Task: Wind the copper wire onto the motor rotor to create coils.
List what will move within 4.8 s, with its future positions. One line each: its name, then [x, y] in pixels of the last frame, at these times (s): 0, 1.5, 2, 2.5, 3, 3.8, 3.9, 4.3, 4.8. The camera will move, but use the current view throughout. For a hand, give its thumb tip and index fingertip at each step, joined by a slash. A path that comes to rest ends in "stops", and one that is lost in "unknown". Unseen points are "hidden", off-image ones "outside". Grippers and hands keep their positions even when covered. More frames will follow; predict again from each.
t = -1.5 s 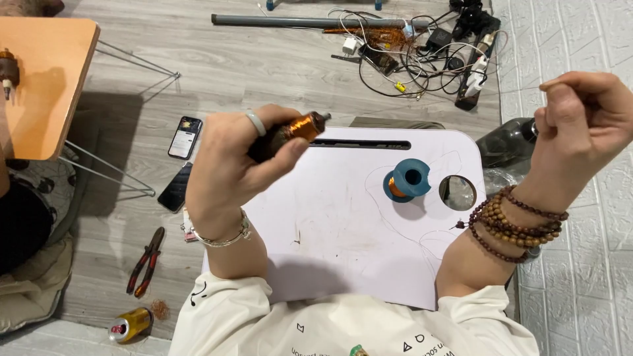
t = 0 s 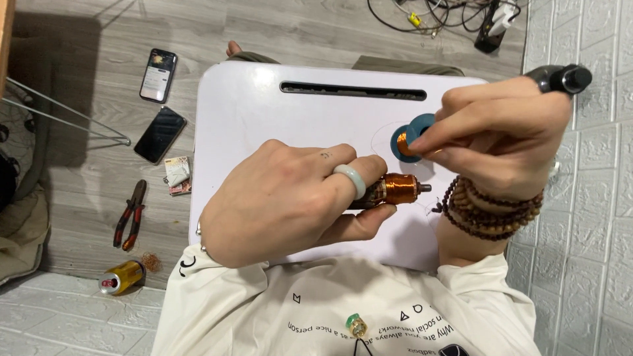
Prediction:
motor rotor with copper coil: [377, 191] [328, 153] [320, 150] [360, 151] [362, 144] [360, 108] [363, 106] [371, 148] [378, 164]
thin copper wire strand: [405, 154] hidden hidden hidden [401, 154] [382, 124] [382, 126] [395, 152] [395, 142]
left hand: [391, 206]/[366, 170] [349, 160]/[330, 120] [347, 154]/[321, 118] [379, 160]/[358, 122] [382, 155]/[375, 109] [371, 137]/[368, 78] [371, 129]/[366, 76] [378, 155]/[370, 122] [387, 175]/[373, 138]
right hand: [418, 145]/[420, 138] outside outside unknown

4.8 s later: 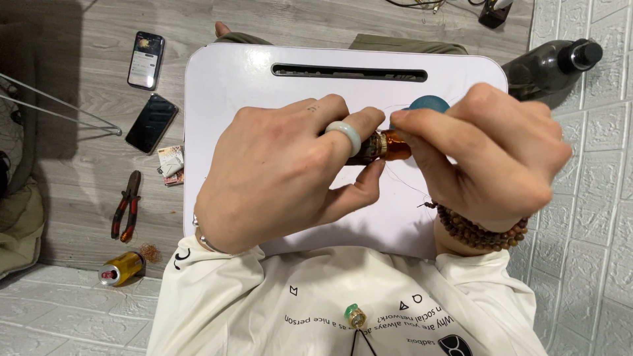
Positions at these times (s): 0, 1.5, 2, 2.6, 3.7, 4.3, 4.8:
motor rotor with copper coil: [372, 147] [355, 93] [377, 123] [378, 154] [352, 104] [366, 140] [375, 165]
thin copper wire strand: [390, 123] [368, 110] [394, 124] [401, 118] [368, 120] [384, 127] [387, 132]
left hand: [381, 159]/[366, 119] [361, 114]/[356, 60] [374, 142]/[376, 98] [381, 170]/[374, 128] [364, 132]/[356, 72] [373, 161]/[355, 118] [375, 185]/[372, 140]
right hand: [403, 116]/[404, 113] [380, 117]/[383, 117] [415, 122]/[406, 117] [423, 102]/[415, 110] [384, 124]/[383, 127] [407, 118]/[397, 123] [395, 114]/[390, 116]

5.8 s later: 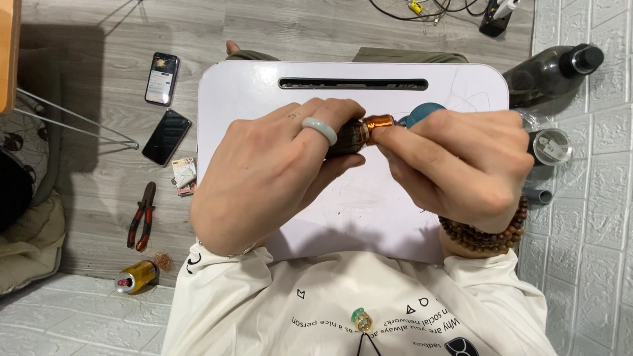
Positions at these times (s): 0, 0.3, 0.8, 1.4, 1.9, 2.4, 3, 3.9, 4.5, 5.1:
motor rotor with copper coil: [352, 135] [360, 161] [353, 151] [348, 129] [359, 161] [365, 169] [371, 169] [353, 102] [373, 150] [330, 100]
thin copper wire strand: [371, 136] [375, 139] [370, 140] [364, 141] [373, 142] [379, 146] [384, 150] [367, 120] [389, 128] [358, 138]
left hand: [356, 155]/[345, 117] [365, 179]/[352, 141] [361, 172]/[364, 124] [356, 146]/[346, 109] [364, 175]/[354, 140] [372, 178]/[354, 147] [378, 175]/[362, 147] [368, 116]/[360, 71] [374, 151]/[373, 119] [337, 120]/[336, 77]
right hand: [393, 136]/[383, 134] [396, 134]/[385, 131] [376, 144]/[369, 134] [382, 144]/[378, 136] [389, 133]/[382, 131] [393, 132]/[386, 136] [395, 133]/[392, 144] [382, 129]/[375, 126] [401, 122]/[396, 118] [363, 106]/[364, 112]

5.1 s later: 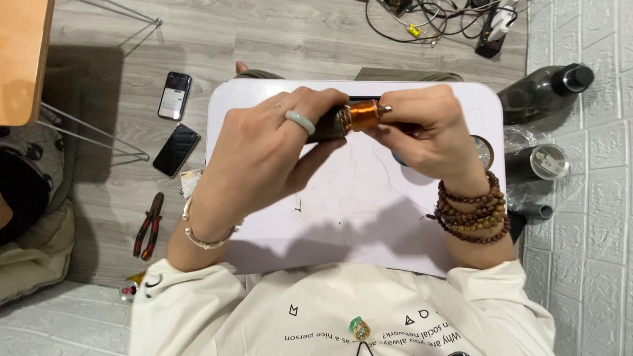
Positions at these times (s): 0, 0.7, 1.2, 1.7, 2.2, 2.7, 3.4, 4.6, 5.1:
motor rotor with copper coil: [334, 121] [328, 160] [341, 194] [341, 200] [329, 175] [337, 191] [330, 177] [331, 176] [336, 191]
thin copper wire strand: [360, 155] [340, 162] [347, 176] [348, 179] [341, 186] [342, 177] [341, 188] [340, 190] [343, 173]
left hand: [341, 138]/[340, 101] [333, 172]/[322, 146] [348, 204]/[334, 178] [348, 209]/[336, 184] [339, 188]/[329, 158] [342, 201]/[332, 174] [338, 188]/[329, 159] [334, 173]/[331, 158] [341, 194]/[333, 171]
right hand: [365, 126]/[366, 131] [350, 160]/[345, 161] [347, 166]/[353, 172] [349, 167]/[352, 173] [346, 191]/[346, 192] [351, 174]/[351, 174] [346, 194]/[345, 193] [346, 196]/[345, 194] [346, 165]/[348, 167]

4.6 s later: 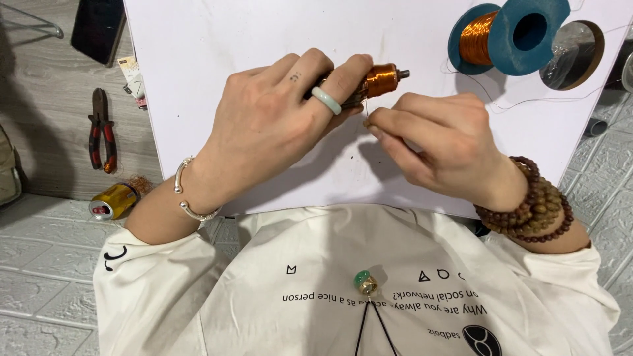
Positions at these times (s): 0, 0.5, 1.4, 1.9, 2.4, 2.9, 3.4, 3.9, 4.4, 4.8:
motor rotor with copper coil: [356, 91] [361, 116] [365, 140] [350, 105] [347, 94] [355, 118] [359, 117] [352, 97] [355, 119] [356, 125]
thin copper wire strand: [366, 114] [376, 89] [384, 90] [365, 117] [365, 116] [372, 94] [370, 106] [367, 117] [368, 98] [367, 99]
left hand: [361, 84]/[359, 58] [368, 120]/[359, 82] [377, 154]/[360, 110] [362, 124]/[365, 67] [357, 113]/[349, 64] [363, 132]/[352, 90] [364, 129]/[370, 82] [362, 109]/[348, 69] [367, 126]/[349, 86] [369, 130]/[354, 89]
right hand: [376, 125]/[373, 120] [385, 73]/[386, 78] [393, 47]/[390, 64] [372, 112]/[365, 114] [377, 126]/[375, 123] [382, 83]/[381, 84] [372, 100]/[370, 110] [378, 129]/[375, 124] [380, 84]/[374, 88] [369, 83]/[374, 93]

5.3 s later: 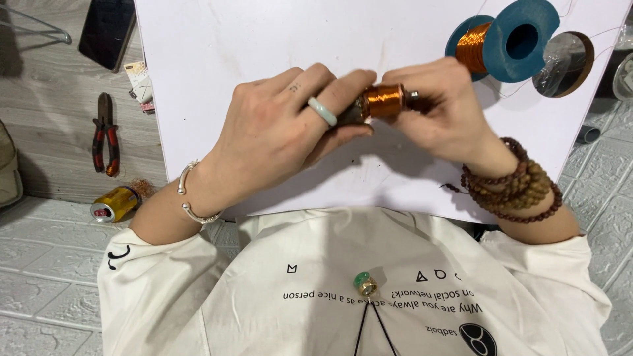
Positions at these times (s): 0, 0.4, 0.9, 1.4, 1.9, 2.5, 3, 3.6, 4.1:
motor rotor with copper coil: [356, 108] [348, 96] [358, 120] [352, 98] [355, 104] [362, 122] [352, 95] [365, 127] [367, 140]
thin copper wire strand: [365, 111] [363, 116] [370, 94] [368, 112] [370, 120] [374, 94] [365, 117] [377, 97] [380, 102]
left hand: [371, 128]/[365, 72] [362, 118]/[350, 61] [370, 136]/[357, 85] [357, 121]/[366, 60] [347, 115]/[354, 73] [358, 139]/[363, 86] [341, 93]/[352, 69] [353, 122]/[363, 96] [375, 152]/[365, 112]
right hand: [378, 107]/[362, 109] [379, 124]/[372, 122] [378, 76]/[379, 84] [373, 108]/[364, 113] [379, 126]/[379, 123] [370, 86]/[371, 92] [379, 127]/[376, 123] [385, 75]/[385, 88] [389, 72]/[391, 88]

